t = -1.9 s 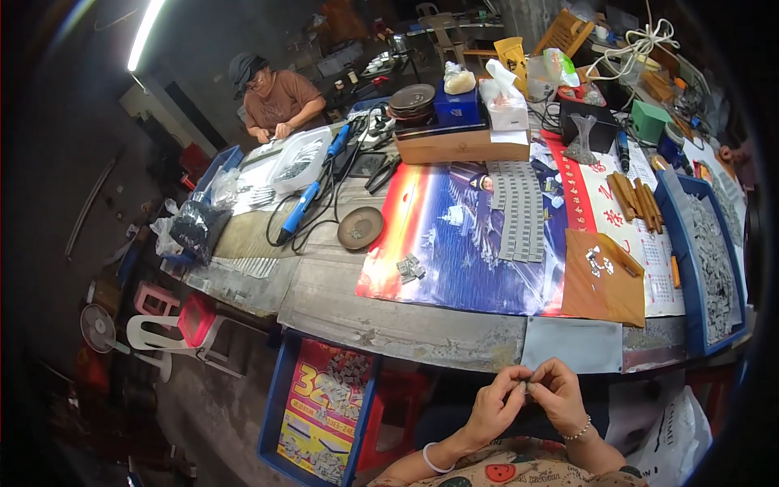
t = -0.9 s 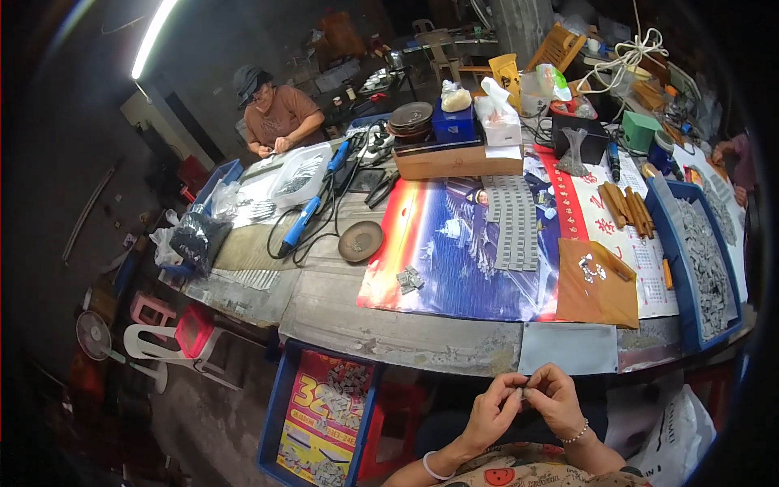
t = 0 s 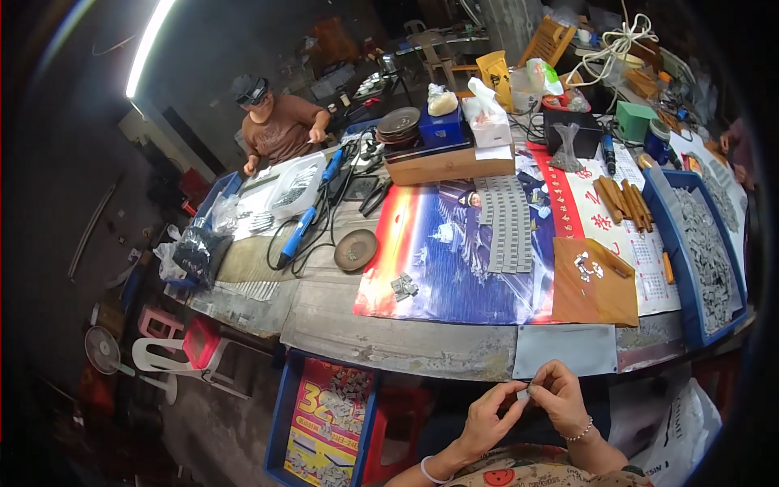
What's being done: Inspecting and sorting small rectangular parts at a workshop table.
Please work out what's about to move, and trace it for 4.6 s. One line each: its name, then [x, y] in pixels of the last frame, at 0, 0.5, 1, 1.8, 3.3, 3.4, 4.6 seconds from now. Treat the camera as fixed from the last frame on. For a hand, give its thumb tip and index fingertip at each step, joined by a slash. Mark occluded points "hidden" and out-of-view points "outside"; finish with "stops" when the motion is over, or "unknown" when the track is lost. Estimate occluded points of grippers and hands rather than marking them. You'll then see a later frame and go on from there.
small grey rectangular plastic part: [522, 394] [521, 399] [522, 399] [520, 399] [515, 407] [516, 407] [520, 379]
left hand: [524, 401]/[523, 383] [521, 404]/[519, 387] [521, 405]/[520, 390] [519, 406]/[518, 390] [513, 411]/[513, 398] [513, 410]/[513, 398] [513, 379]/[514, 378]
right hand: [531, 391]/[538, 383] [528, 395]/[536, 386] [530, 396]/[536, 388] [529, 395]/[536, 387] [523, 401]/[528, 390] [524, 400]/[528, 389] [523, 372]/[521, 370]

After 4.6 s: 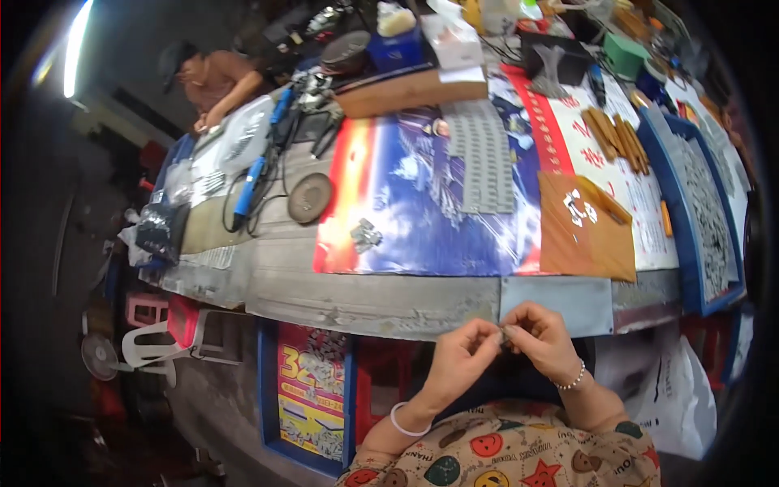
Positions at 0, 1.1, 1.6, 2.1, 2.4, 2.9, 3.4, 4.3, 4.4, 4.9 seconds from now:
small grey rectangular plastic part: [504, 337] [501, 335] [506, 342] [504, 335] [507, 339] [509, 338] [509, 339] [519, 332] [517, 329] [507, 286]
left hand: [496, 337]/[498, 335] [498, 337]/[498, 335] [502, 344]/[502, 343] [495, 336]/[497, 336] [499, 342]/[502, 340] [499, 343]/[506, 338] [496, 343]/[499, 336] [503, 343]/[507, 322] [502, 340]/[506, 322] [491, 300]/[495, 284]
right hand: [507, 330]/[505, 327] [507, 332]/[504, 329] [512, 341]/[510, 336] [513, 333]/[505, 326] [514, 341]/[509, 331] [516, 339]/[511, 332] [519, 343]/[511, 332] [525, 342]/[524, 328] [524, 341]/[523, 326] [548, 312]/[550, 292]

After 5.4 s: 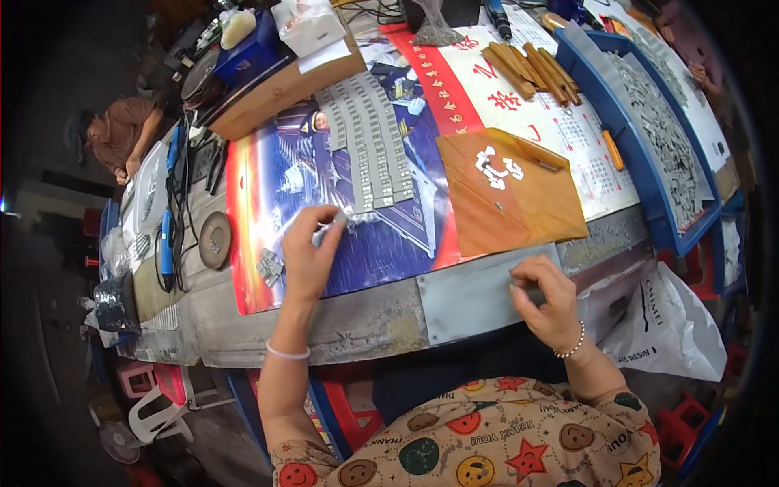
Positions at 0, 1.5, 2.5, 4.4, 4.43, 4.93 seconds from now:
small grey rectangular plastic part: [344, 215] [340, 153] stops
left hand: [341, 223]/[335, 212] [332, 160]/[330, 153] [331, 223]/[332, 217] [513, 381]/[517, 373] [512, 379]/[516, 371] [500, 361]/[510, 356]
right hand: [516, 288]/[518, 273] [505, 295]/[510, 284] [502, 287]/[508, 282] [513, 270]/[515, 264] stops

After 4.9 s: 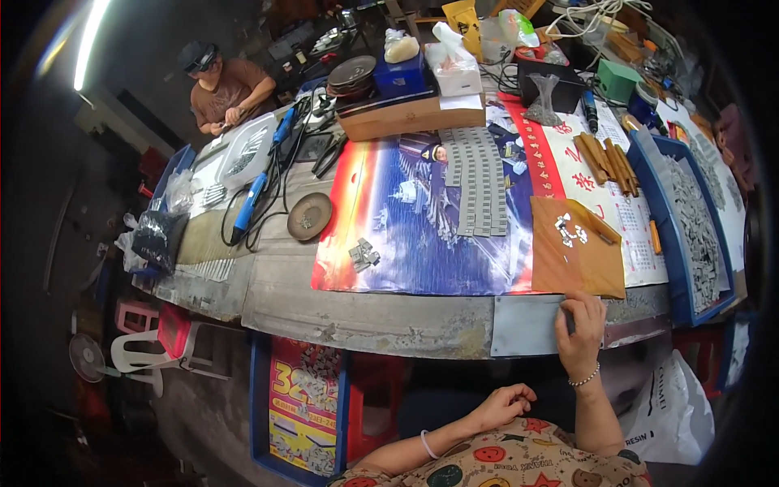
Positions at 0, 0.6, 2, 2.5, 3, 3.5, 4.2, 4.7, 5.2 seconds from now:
small grey rectangular plastic part: hidden hidden hidden hidden hidden hidden hidden [387, 261] [400, 284]
left hand: [526, 402]/[534, 401] [515, 407]/[530, 401] [500, 409]/[516, 400] [456, 391]/[468, 385] [362, 271]/[352, 248] [384, 262]/[367, 227] [384, 272]/[373, 251] [390, 270]/[383, 251] [404, 289]/[402, 280]

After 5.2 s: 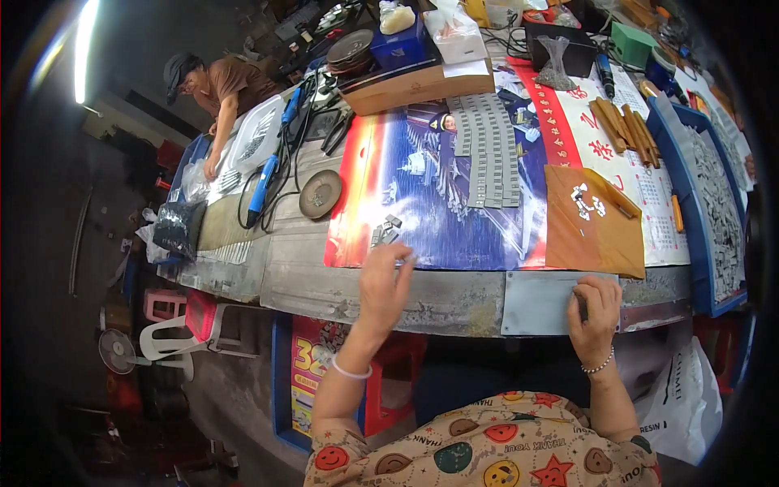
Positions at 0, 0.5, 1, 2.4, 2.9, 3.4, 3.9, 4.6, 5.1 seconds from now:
small grey rectangular plastic part: [408, 259] [506, 355] [514, 384] [515, 369] [514, 370] [517, 374] [523, 376] [525, 369] [507, 352]
left hand: [412, 264]/[410, 255] [509, 359]/[514, 314] [517, 389]/[524, 341] [509, 368]/[513, 348] [507, 369]/[514, 350] [512, 374]/[521, 357] [518, 375]/[527, 361] [519, 368]/[528, 356] [503, 349]/[509, 339]
right hand: [579, 300]/[582, 293] [518, 354]/[519, 338] [528, 384]/[530, 376] [536, 360]/[536, 349] [590, 233]/[589, 226] [580, 235]/[581, 232] [581, 236]/[578, 233] [577, 294]/[574, 290] [533, 339]/[526, 324]

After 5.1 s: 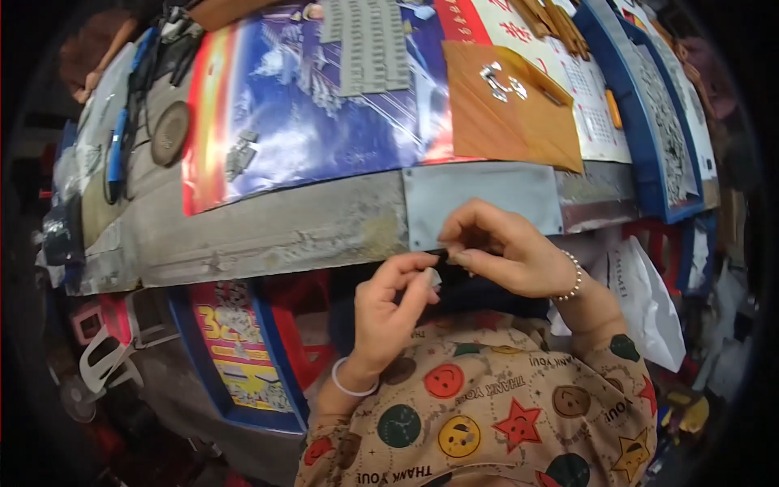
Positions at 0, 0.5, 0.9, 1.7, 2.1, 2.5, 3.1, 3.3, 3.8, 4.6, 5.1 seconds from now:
small grey rectangular plastic part: [432, 278] [441, 288] [437, 290] [438, 289] [435, 284] [435, 281] [431, 280] [433, 281] [438, 292] [442, 303] [455, 297]
tiny shiny metal insert: [443, 245] [447, 275] [442, 273] [450, 284] [438, 280] [438, 278] [440, 283] [440, 285] [441, 290] [445, 300] [458, 294]
left hand: [426, 275]/[430, 261] [438, 281]/[439, 282] [435, 279]/[441, 280] [428, 289]/[429, 265] [429, 291]/[420, 257] [428, 291]/[414, 253] [429, 290]/[411, 254] [429, 292]/[410, 262] [426, 296]/[413, 260] [431, 301]/[422, 263] [443, 299]/[436, 264]
right hand: [464, 260]/[451, 242] [456, 270]/[447, 251] [457, 262]/[452, 267] [459, 283]/[465, 283] [449, 286]/[456, 281] [448, 284]/[454, 279] [441, 282]/[452, 273] [439, 280]/[450, 273] [447, 282]/[437, 279] [455, 310]/[439, 290] [462, 306]/[460, 288]

